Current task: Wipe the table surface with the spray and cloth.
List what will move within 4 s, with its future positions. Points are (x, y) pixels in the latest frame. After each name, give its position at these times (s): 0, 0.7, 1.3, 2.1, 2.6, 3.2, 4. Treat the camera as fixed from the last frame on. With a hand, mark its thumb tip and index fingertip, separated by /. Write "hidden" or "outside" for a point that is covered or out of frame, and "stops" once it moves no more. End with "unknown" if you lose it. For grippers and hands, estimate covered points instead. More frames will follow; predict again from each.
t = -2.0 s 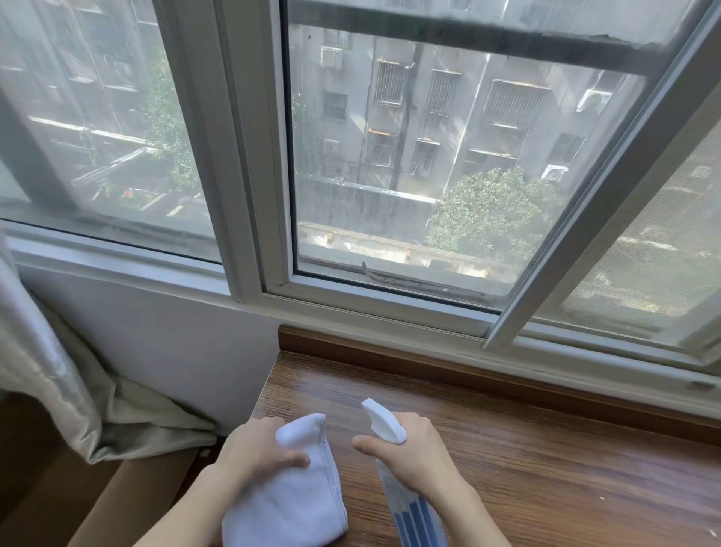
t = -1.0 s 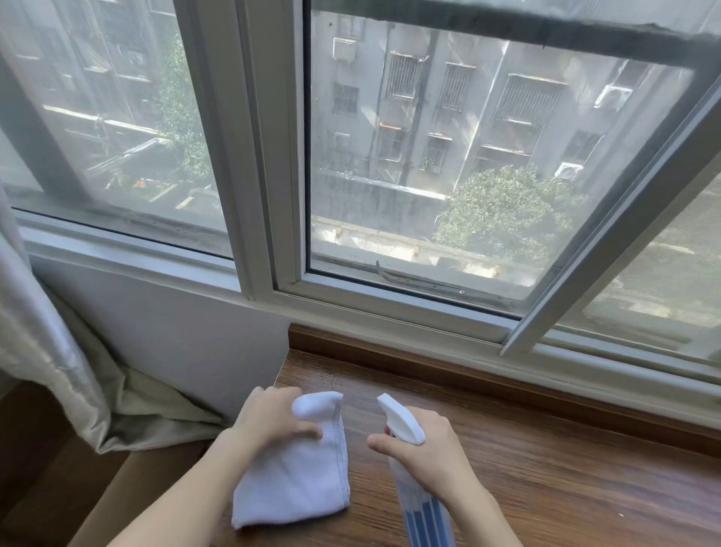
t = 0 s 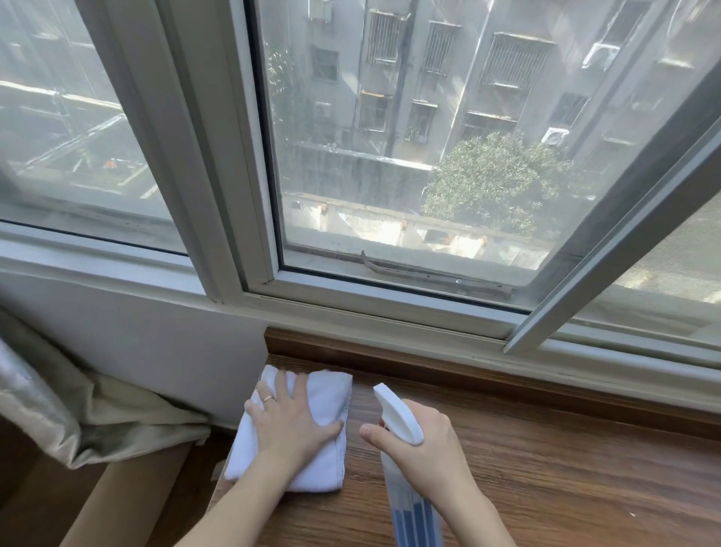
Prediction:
white folded cloth: (293, 432) (289, 433) (295, 416) (295, 411) (266, 489) (279, 447) outside
spray bottle with blue liquid: (407, 478) (414, 480) (417, 480) (420, 501) outside outside outside
left hand: (342, 418)/(299, 379) (343, 433)/(317, 385) (343, 411)/(313, 379) (342, 397)/(310, 373) (319, 486)/(295, 436) (323, 431)/(298, 399) outside/(273, 515)
right hand: (360, 425)/(394, 439) (370, 422)/(400, 437) (377, 420)/(405, 436) (373, 441)/(407, 454) (379, 482)/(416, 498) outside outside

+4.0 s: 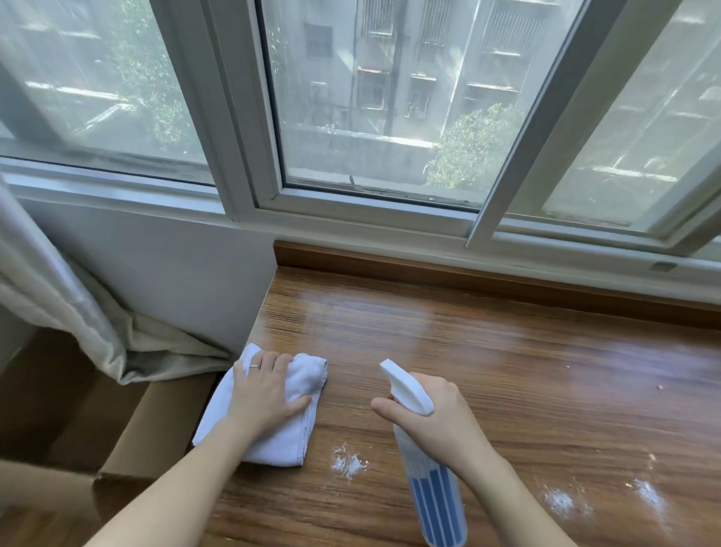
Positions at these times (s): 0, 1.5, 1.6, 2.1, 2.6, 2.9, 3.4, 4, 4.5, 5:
white folded cloth: (264, 408) (226, 470) (229, 461) (253, 411) (257, 435) (277, 395) (306, 343) (312, 355) (332, 305) (329, 340)
spray bottle with blue liquid: (427, 458) (395, 475) (396, 472) (405, 467) (413, 446) (418, 422) (414, 391) (414, 378) (421, 370) (423, 377)
left hand: (308, 396)/(288, 363) (276, 456)/(259, 421) (278, 445)/(261, 414) (295, 400)/(277, 377) (301, 420)/(284, 396) (319, 380)/(299, 365) (343, 324)/(322, 312) (350, 339)/(331, 326) (364, 290)/(341, 280) (365, 332)/(349, 313)
right hand: (373, 397)/(410, 412) (350, 408)/(392, 424) (351, 408)/(391, 424) (365, 400)/(404, 419) (374, 381)/(408, 401) (382, 363)/(412, 382) (380, 339)/(412, 358) (380, 334)/(409, 350) (387, 334)/(416, 350) (390, 335)/(417, 353)

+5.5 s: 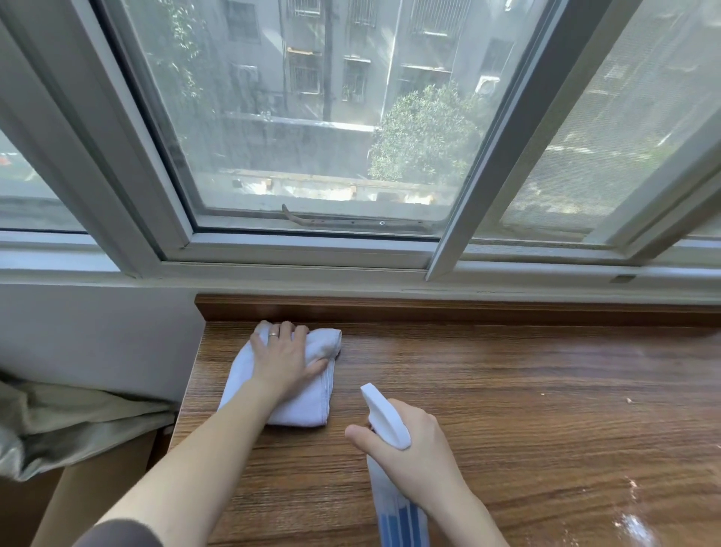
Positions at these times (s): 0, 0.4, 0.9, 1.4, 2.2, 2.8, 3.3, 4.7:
white folded cloth: (284, 377) (279, 416) (284, 379) (282, 388) (286, 371) (275, 434) (262, 466) (246, 496)
spray bottle with blue liquid: (393, 483) (394, 475) (387, 467) (390, 476) (390, 491) outside outside outside
left hand: (326, 358)/(302, 334) (325, 408)/(303, 376) (326, 361)/(302, 334) (328, 386)/(305, 339) (323, 360)/(297, 330) (312, 417)/(291, 381) (299, 442)/(271, 406) (282, 473)/(259, 435)
right hand: (347, 427)/(384, 438) (347, 418)/(380, 429) (341, 406)/(373, 415) (342, 412)/(375, 423) (344, 423)/(373, 437) (344, 482)/(380, 490) outside outside

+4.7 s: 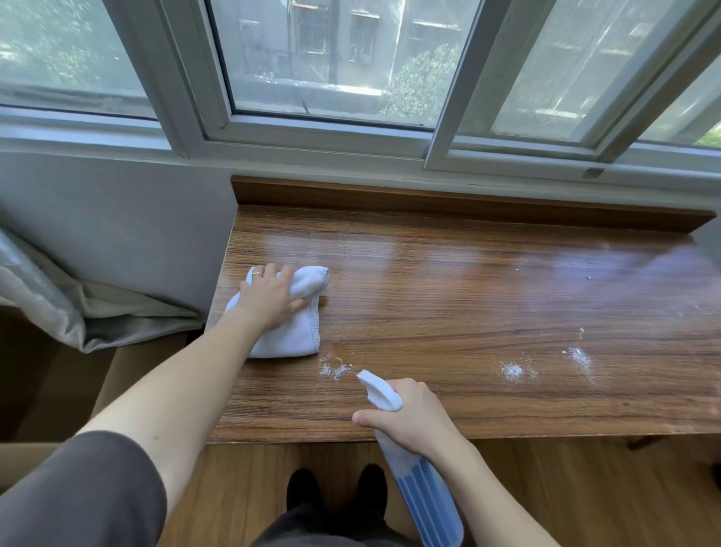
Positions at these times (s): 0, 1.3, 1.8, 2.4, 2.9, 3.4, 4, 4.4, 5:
white folded cloth: (279, 314) (310, 349) (310, 387) (319, 361) (326, 433) (319, 359) (322, 411) (323, 367) (319, 394)
spray bottle with blue liquid: (411, 460) (401, 419) (404, 418) (408, 413) (415, 417) (418, 415) (415, 396) stops
left hand: (307, 298)/(288, 276) (347, 336)/(329, 310) (345, 394)/(342, 357) (346, 373)/(340, 339) (360, 454)/(368, 418) (343, 374)/(339, 341) (354, 419)/(357, 385) (355, 376)/(350, 345) (350, 406)/(351, 367)
right hand: (351, 413)/(394, 410) (363, 362)/(391, 374) (370, 362)/(391, 374) (372, 358)/(391, 367) (378, 359)/(404, 373) (380, 357)/(401, 368) (379, 339)/(401, 351) stops

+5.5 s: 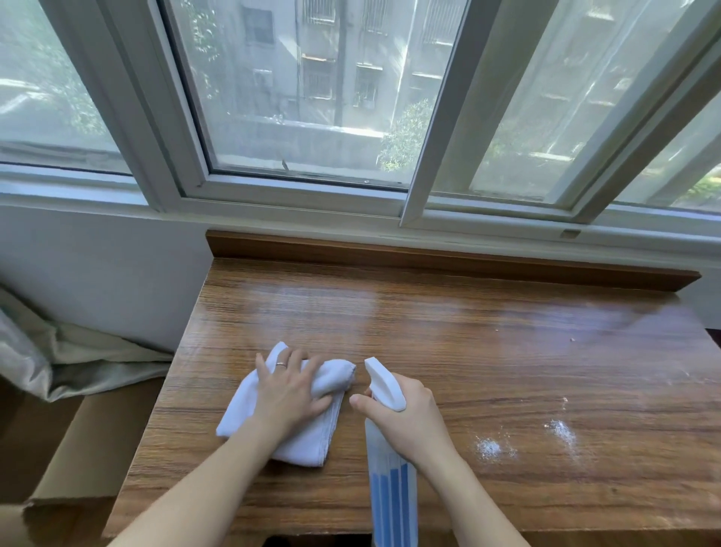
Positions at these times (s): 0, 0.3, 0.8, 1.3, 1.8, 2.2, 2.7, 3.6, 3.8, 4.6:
white folded cloth: (287, 406) (290, 414) (291, 401) (302, 344) (303, 347) (313, 325) (330, 304) (339, 305) (338, 318) (337, 307)
spray bottle with blue liquid: (390, 457) (410, 437) (400, 398) (402, 374) (408, 363) (407, 353) (411, 338) (413, 329) (415, 329) (415, 321)
left hand: (330, 405)/(311, 381) (339, 413)/(314, 384) (335, 396)/(316, 377) (343, 337)/(323, 319) (342, 338)/(323, 325) (351, 312)/(338, 301) (366, 297)/(354, 272) (380, 302)/(365, 273) (380, 323)/(366, 288) (377, 303)/(348, 287)
right hand: (354, 395)/(378, 405) (370, 381)/(393, 390) (365, 346)/(385, 357) (370, 322)/(392, 336) (376, 316)/(401, 328) (378, 307)/(399, 321) (383, 294)/(403, 305) (384, 290)/(402, 297) (387, 291)/(404, 297) (388, 283)/(405, 290)

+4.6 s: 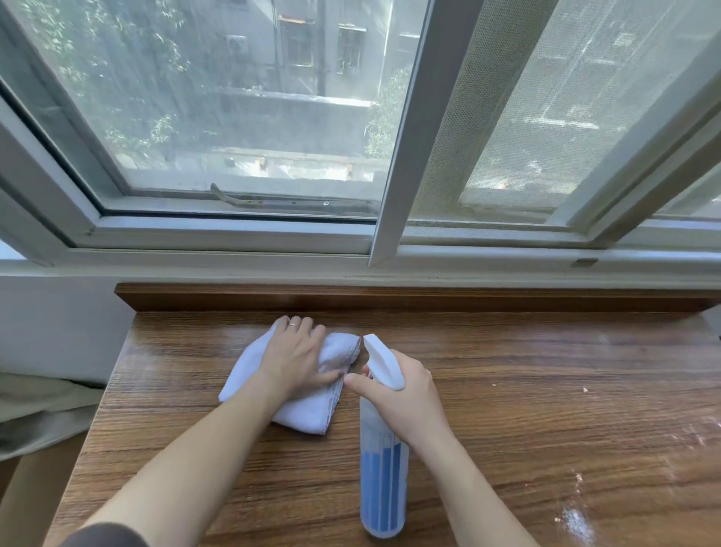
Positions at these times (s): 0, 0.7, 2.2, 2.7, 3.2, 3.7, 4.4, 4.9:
white folded cloth: (292, 378) (290, 375) (291, 433) (283, 474) (281, 498) (278, 512) outside outside
spray bottle with blue liquid: (383, 436) (379, 438) (402, 532) outside outside outside outside outside
left hand: (342, 370)/(307, 346) (333, 354)/(302, 346) (337, 415)/(304, 398) (335, 449)/(302, 431) (329, 492)/(304, 460) (329, 488)/(298, 465) outside outside/(287, 537)
right hand: (346, 375)/(370, 383) (343, 379)/(367, 387) (358, 455)/(384, 461) (361, 478)/(387, 486) (368, 485)/(394, 489) (374, 505)/(402, 512) (347, 543)/outside outside

